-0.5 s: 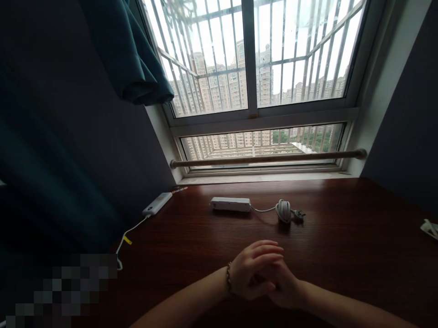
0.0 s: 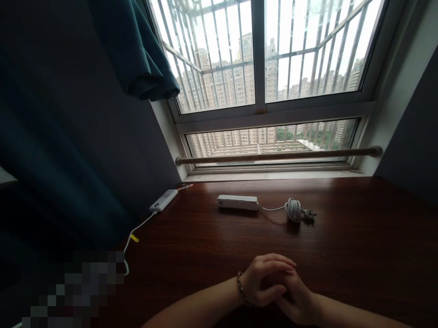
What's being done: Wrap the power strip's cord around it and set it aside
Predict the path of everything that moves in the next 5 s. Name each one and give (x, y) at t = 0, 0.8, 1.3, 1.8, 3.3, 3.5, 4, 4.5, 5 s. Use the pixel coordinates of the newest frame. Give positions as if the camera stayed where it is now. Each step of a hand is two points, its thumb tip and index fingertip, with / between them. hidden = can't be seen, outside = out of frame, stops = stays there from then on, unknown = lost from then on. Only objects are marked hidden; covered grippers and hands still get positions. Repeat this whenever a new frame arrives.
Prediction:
left hand: (285, 297)/(296, 274) (277, 266)/(271, 233) (278, 266)/(277, 237) (267, 219)/(264, 211) (266, 209)/(264, 208) (269, 210)/(265, 207) (269, 213)/(266, 210) (271, 210)/(268, 207) (278, 220)/(274, 211)
right hand: (276, 296)/(262, 284) (302, 212)/(300, 199) (304, 216)/(301, 210) (287, 200)/(281, 196) (282, 209)/(278, 209) (279, 212)/(276, 210) (277, 215)/(270, 208) (279, 213)/(281, 202) (276, 218)/(274, 199)

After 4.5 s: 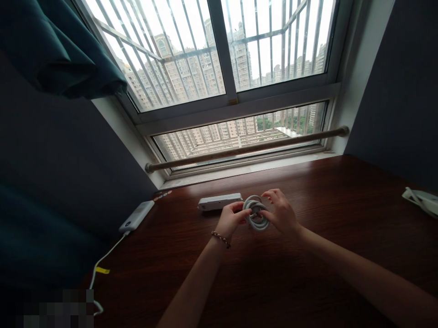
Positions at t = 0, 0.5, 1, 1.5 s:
left hand: (253, 210)/(251, 205) (261, 219)/(257, 209) (246, 213)/(247, 203) (246, 204)/(242, 205)
right hand: (263, 210)/(263, 198) (260, 215)/(256, 196) (267, 220)/(254, 206) (271, 210)/(265, 207)

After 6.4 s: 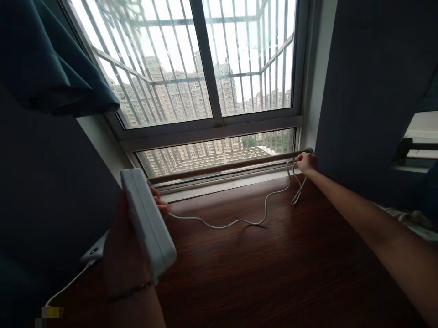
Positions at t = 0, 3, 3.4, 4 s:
white power strip with cord: (149, 223) (216, 238) (212, 241) (231, 251)
left hand: (127, 191)/(147, 187) (208, 199)/(219, 197) (219, 208)/(224, 201) (237, 217)/(246, 224)

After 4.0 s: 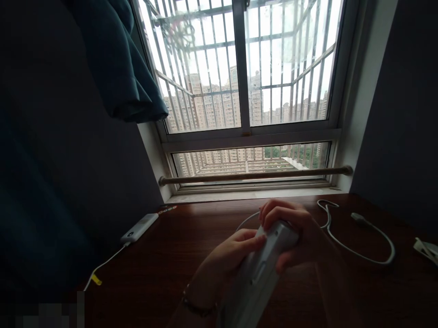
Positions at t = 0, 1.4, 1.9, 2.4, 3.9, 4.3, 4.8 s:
white power strip with cord: (259, 273) (164, 211) (202, 203) (262, 229) (297, 265) (256, 206) (242, 213)
left hand: (266, 236)/(274, 245) (156, 202)/(175, 197) (212, 210)/(200, 194) (247, 242)/(254, 216) (268, 277)/(282, 235) (258, 231)/(241, 197) (251, 222)/(242, 199)
right hand: (275, 278)/(267, 233) (236, 238)/(236, 236) (258, 223)/(262, 225) (277, 194)/(276, 191) (285, 234)/(267, 222) (254, 210)/(259, 221) (253, 210)/(265, 220)

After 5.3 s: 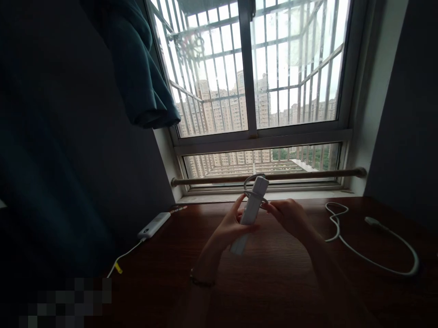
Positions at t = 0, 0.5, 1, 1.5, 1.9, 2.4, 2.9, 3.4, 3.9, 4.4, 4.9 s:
white power strip with cord: (250, 212) (222, 202) (231, 205) (272, 230) (278, 230) (262, 205) (236, 200) (253, 213) (261, 225) (285, 251) (261, 205)
left hand: (259, 228)/(245, 194) (233, 202)/(227, 199) (242, 208)/(233, 204) (264, 244)/(272, 228) (263, 232)/(274, 213) (257, 222)/(256, 203) unknown
right hand: (263, 206)/(268, 216) (276, 208)/(288, 214) (268, 223)/(279, 229) (268, 217)/(273, 218) (284, 207)/(286, 207) (267, 205)/(270, 218) (280, 206)/(286, 209) (275, 207)/(280, 208) (265, 221)/(275, 222) (279, 229)/(279, 224) (264, 212)/(264, 220)

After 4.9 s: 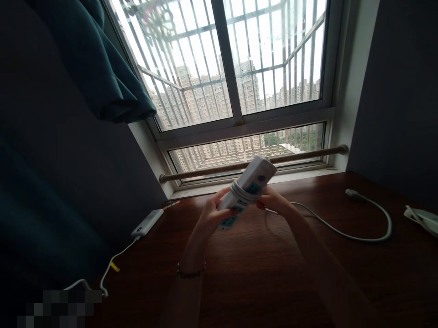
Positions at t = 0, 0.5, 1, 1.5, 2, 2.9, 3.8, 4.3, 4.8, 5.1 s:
white power strip with cord: (246, 190) (227, 191) (249, 226) (249, 235) (240, 207) (241, 205) (253, 198) (244, 195) (246, 200) (253, 197)
left hand: (240, 211)/(240, 195) (227, 197)/(229, 197) (243, 234)/(244, 229) (235, 245)/(240, 237) (228, 217)/(235, 213) (242, 211)/(239, 212) (243, 206)/(252, 208) unknown
right hand: (250, 197)/(251, 204) (254, 197)/(259, 200) (252, 218)/(256, 208) (244, 220)/(246, 220) unknown

